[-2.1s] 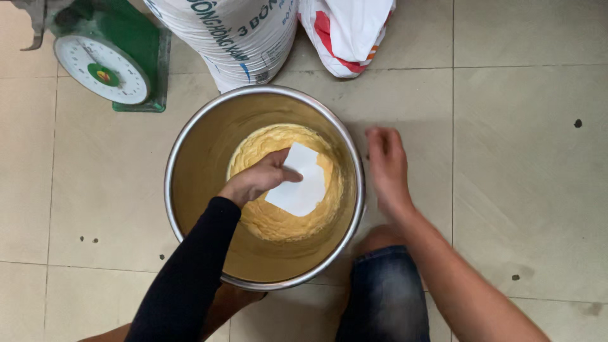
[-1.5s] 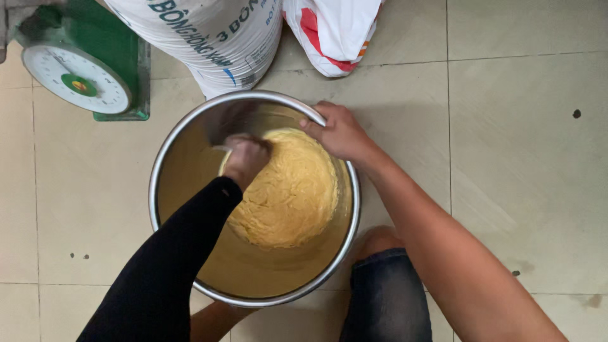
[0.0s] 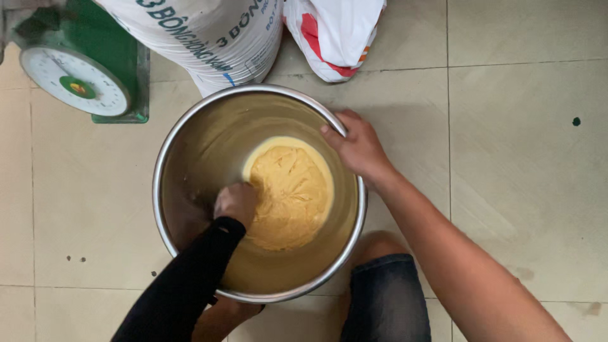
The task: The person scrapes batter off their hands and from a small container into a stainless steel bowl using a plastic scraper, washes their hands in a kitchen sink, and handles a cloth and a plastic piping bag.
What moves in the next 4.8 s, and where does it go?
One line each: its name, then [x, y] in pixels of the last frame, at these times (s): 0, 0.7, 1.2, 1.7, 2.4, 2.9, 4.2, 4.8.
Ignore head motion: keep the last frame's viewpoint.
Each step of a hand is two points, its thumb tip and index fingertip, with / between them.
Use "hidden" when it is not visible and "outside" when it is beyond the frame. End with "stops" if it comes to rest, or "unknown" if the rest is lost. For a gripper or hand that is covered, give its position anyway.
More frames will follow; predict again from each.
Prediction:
stainless steel mixing bowl: [259, 193] [263, 206] [256, 209] [270, 207] [263, 208] [248, 209] [260, 197] [249, 191]
white plastic scraper: hidden [306, 177] [261, 243] [296, 163] [268, 206] [250, 234] [290, 162] [278, 148]
left hand: [245, 203]/[242, 204] [291, 171]/[294, 162] [258, 224]/[259, 221] [280, 166]/[275, 166] [300, 176]/[298, 175] [250, 222]/[249, 223] [277, 175]/[276, 175] [267, 148]/[263, 140]
right hand: [323, 128]/[322, 131] [310, 130]/[319, 123] [343, 193]/[342, 195] [313, 124]/[322, 122] [325, 143]/[335, 124] [329, 163]/[332, 161] [335, 150]/[338, 155] [334, 149]/[336, 153]

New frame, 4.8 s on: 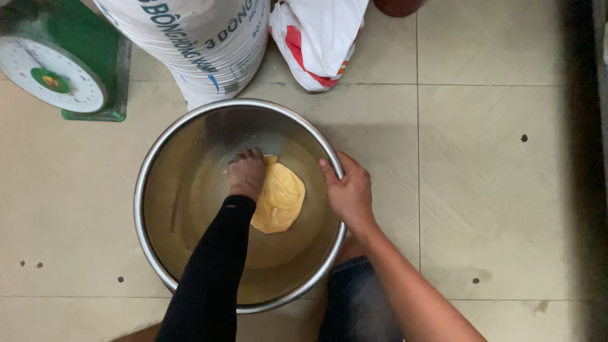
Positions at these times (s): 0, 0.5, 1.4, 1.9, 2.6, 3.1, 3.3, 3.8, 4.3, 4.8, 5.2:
stainless steel mixing bowl: [240, 205] outside outside outside hidden hidden hidden hidden hidden hidden hidden
white plastic scraper: [267, 160] [254, 234] [254, 234] hidden hidden hidden hidden hidden hidden hidden hidden
left hand: [256, 159]/[252, 151] [209, 190]/[237, 186] [263, 219]/[311, 252] unknown
right hand: [324, 162]/[326, 167] [353, 175]/[363, 153] [475, 191]/[440, 167] unknown

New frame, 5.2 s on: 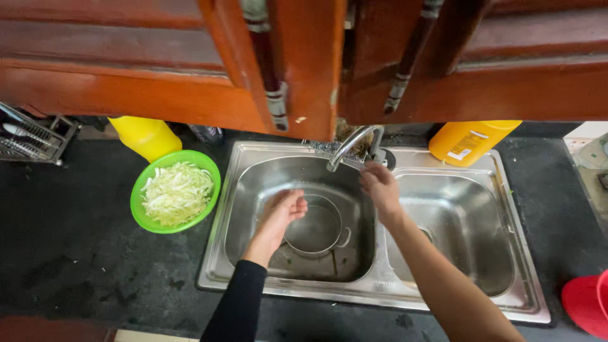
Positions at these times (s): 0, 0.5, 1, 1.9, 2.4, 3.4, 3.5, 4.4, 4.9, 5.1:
left hand: [297, 194]/[301, 195] [326, 190]/[334, 191] [332, 182]/[336, 188] [341, 194]/[335, 181] [338, 175]/[342, 182] [339, 211]/[337, 203] [339, 211]/[336, 204] [341, 211]/[343, 197] [334, 219]/[336, 212] [332, 211]/[337, 193]
right hand: [366, 175]/[366, 165] [388, 158]/[386, 163] [387, 162]/[385, 161] [332, 169]/[317, 170] [340, 182]/[326, 179] [323, 180]/[322, 186] [326, 174]/[325, 185] [338, 178]/[333, 186] [339, 178]/[327, 185] [339, 177]/[328, 179]

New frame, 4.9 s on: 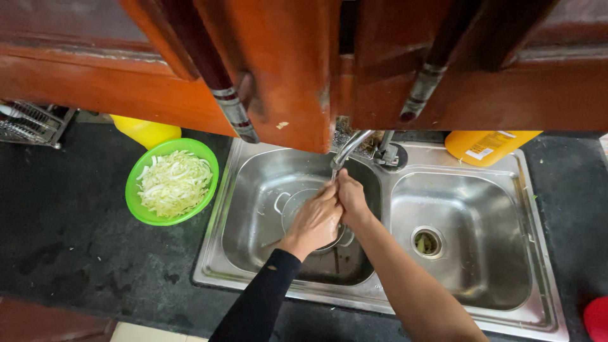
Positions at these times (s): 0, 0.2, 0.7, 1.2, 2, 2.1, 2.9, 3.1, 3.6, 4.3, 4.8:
left hand: [334, 218]/[337, 209] [332, 209]/[339, 189] [342, 189]/[341, 188] [337, 183]/[331, 178] [330, 206]/[329, 188] [329, 209]/[328, 186] [343, 203]/[341, 179] [344, 180]/[341, 167] [335, 187]/[333, 177] [340, 177]/[334, 161] [335, 207]/[337, 189]
right hand: [343, 169]/[331, 176] [343, 170]/[331, 171] [344, 165]/[332, 173] [336, 171]/[325, 176] [330, 167]/[319, 174] [333, 168]/[319, 171] [336, 163]/[324, 166] [345, 166]/[335, 156] [316, 179]/[319, 174] [337, 166]/[328, 154] [314, 175]/[317, 177]

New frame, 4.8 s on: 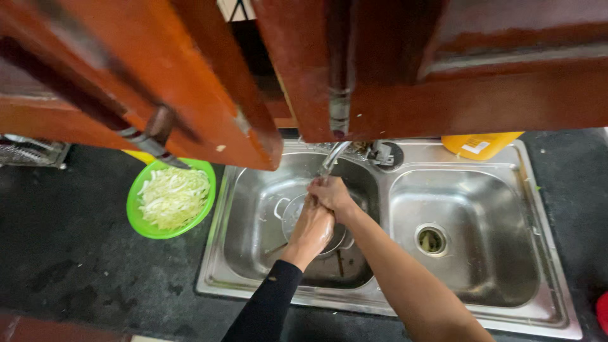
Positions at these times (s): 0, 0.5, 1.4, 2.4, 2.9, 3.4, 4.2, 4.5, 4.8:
left hand: [329, 217]/[331, 199] [317, 185]/[329, 176] [327, 199]/[329, 198] [332, 258]/[332, 241] [272, 201]/[287, 183] [285, 259]/[297, 244] [263, 283]/[261, 271] outside/[198, 316] outside
right hand: [309, 185]/[312, 187] [335, 176]/[323, 176] [382, 153]/[381, 165] [311, 231]/[316, 222] [319, 199]/[312, 175] [297, 246]/[315, 231] [277, 231]/[277, 222] [215, 314]/[211, 295] outside

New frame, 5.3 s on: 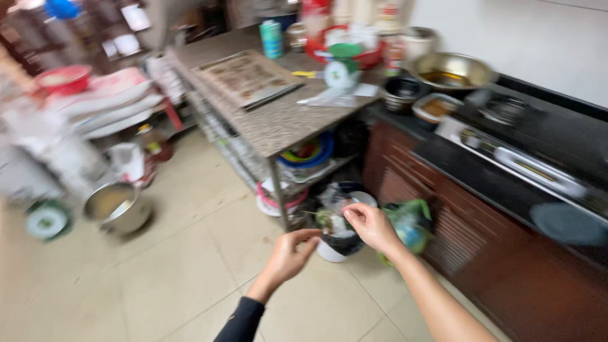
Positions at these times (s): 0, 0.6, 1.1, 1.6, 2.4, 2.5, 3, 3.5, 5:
multicolored patterned cloth: hidden hidden hidden hidden hidden hidden hidden outside [122, 98]
left hand: [317, 239]/[318, 233] outside unknown
right hand: [346, 212]/[345, 211] outside unknown

